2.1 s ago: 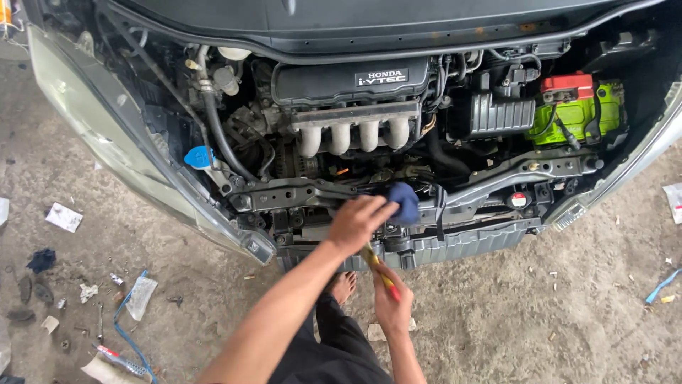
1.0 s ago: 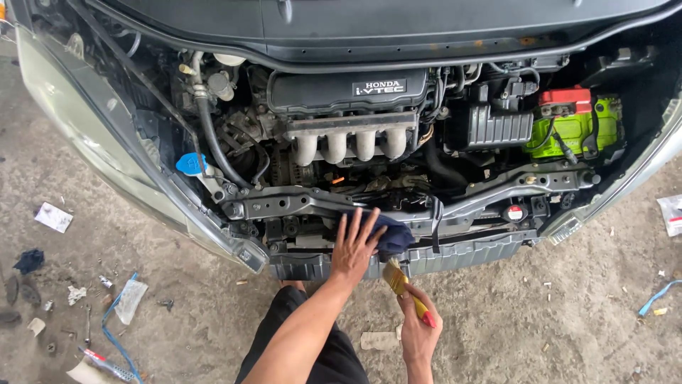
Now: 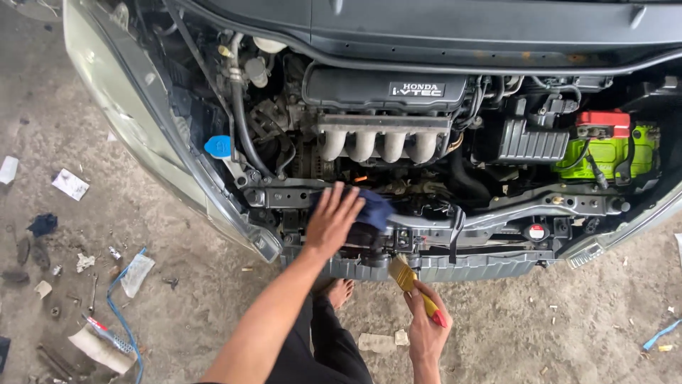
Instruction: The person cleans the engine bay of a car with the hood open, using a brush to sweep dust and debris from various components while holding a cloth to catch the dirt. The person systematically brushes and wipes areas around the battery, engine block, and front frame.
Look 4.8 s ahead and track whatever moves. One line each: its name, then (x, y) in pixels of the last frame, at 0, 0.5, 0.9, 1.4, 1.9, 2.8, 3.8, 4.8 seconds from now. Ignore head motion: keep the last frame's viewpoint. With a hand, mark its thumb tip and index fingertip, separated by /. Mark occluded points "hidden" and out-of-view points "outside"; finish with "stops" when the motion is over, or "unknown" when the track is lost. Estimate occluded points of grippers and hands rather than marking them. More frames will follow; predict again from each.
dark blue cloth: (359, 209) (365, 216) (375, 213) (393, 214) (279, 228) (222, 218) (215, 213) (197, 213)
yellow paintbrush with red tip: (416, 289) (407, 278) (410, 282) (412, 271) (386, 220) (290, 193) (224, 195) (285, 205)
left hand: (335, 215)/(364, 197) (367, 221)/(381, 206) (372, 220)/(378, 203) (394, 218)/(392, 214) (285, 237)/(287, 225) (225, 232)/(235, 217) (224, 221)/(230, 220) (206, 210)/(212, 205)
right hand: (414, 292)/(413, 283) (406, 280)/(404, 273) (409, 282)/(409, 275) (413, 272)/(413, 266) (380, 222)/(383, 215) (280, 197)/(278, 189) (220, 201)/(210, 194) (277, 203)/(277, 197)

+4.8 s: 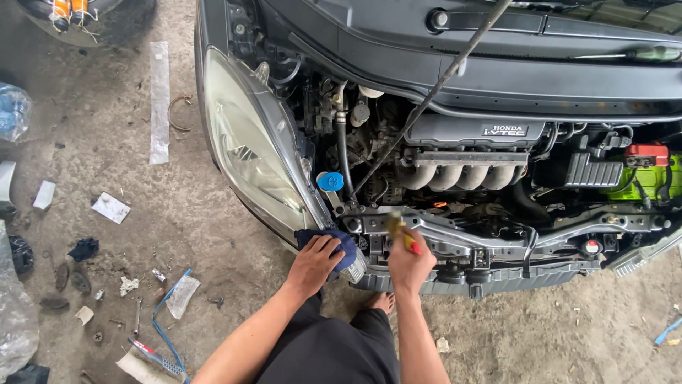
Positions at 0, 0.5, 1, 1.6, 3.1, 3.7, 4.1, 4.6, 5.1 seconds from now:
dark blue cloth: (329, 246) (330, 249) (332, 248) (330, 250) (415, 219) (412, 218) (398, 216) (395, 221) (400, 224)
yellow paintbrush with red tip: (404, 236) (369, 261) (399, 257) (375, 256) (497, 323) (490, 313) (491, 312) (504, 328) (500, 322)
left hand: (337, 243)/(343, 238) (333, 258)/(343, 254) (334, 256)/(345, 251) (334, 261)/(345, 256) (432, 230)/(437, 211) (411, 229)/(428, 214) (396, 229)/(412, 214) (384, 229)/(410, 217) (378, 233)/(417, 223)
right hand: (395, 234)/(396, 229) (365, 269)/(363, 258) (398, 255)/(402, 255) (375, 251)/(375, 248) (502, 322)/(497, 316) (494, 312)/(490, 306) (495, 312)/(490, 304) (509, 327)/(504, 322) (501, 319)/(498, 313)

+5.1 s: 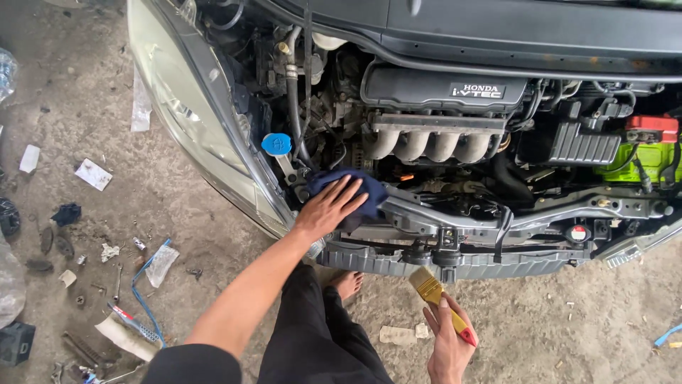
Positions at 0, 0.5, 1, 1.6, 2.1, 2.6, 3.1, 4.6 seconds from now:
dark blue cloth: (348, 194) (341, 191) (315, 195) (309, 186) (307, 187) (292, 186) (294, 191) (314, 199)
yellow paintbrush with red tip: (442, 305) (434, 302) (436, 297) (441, 305) (436, 307) (440, 311) (418, 293) (408, 289)
left hand: (326, 203)/(367, 194) (337, 208)/(357, 185) (313, 204)/(307, 191) (300, 193)/(305, 185) (301, 193)/(306, 190) (304, 197)/(310, 193) (293, 198)/(306, 205) (315, 193)/(298, 201)
right hand: (443, 302)/(443, 295) (436, 301)/(435, 294) (437, 295)/(436, 288) (442, 303)/(441, 296) (437, 306)/(436, 298) (440, 310)/(439, 303) (418, 292)/(418, 283) (406, 288)/(406, 281)

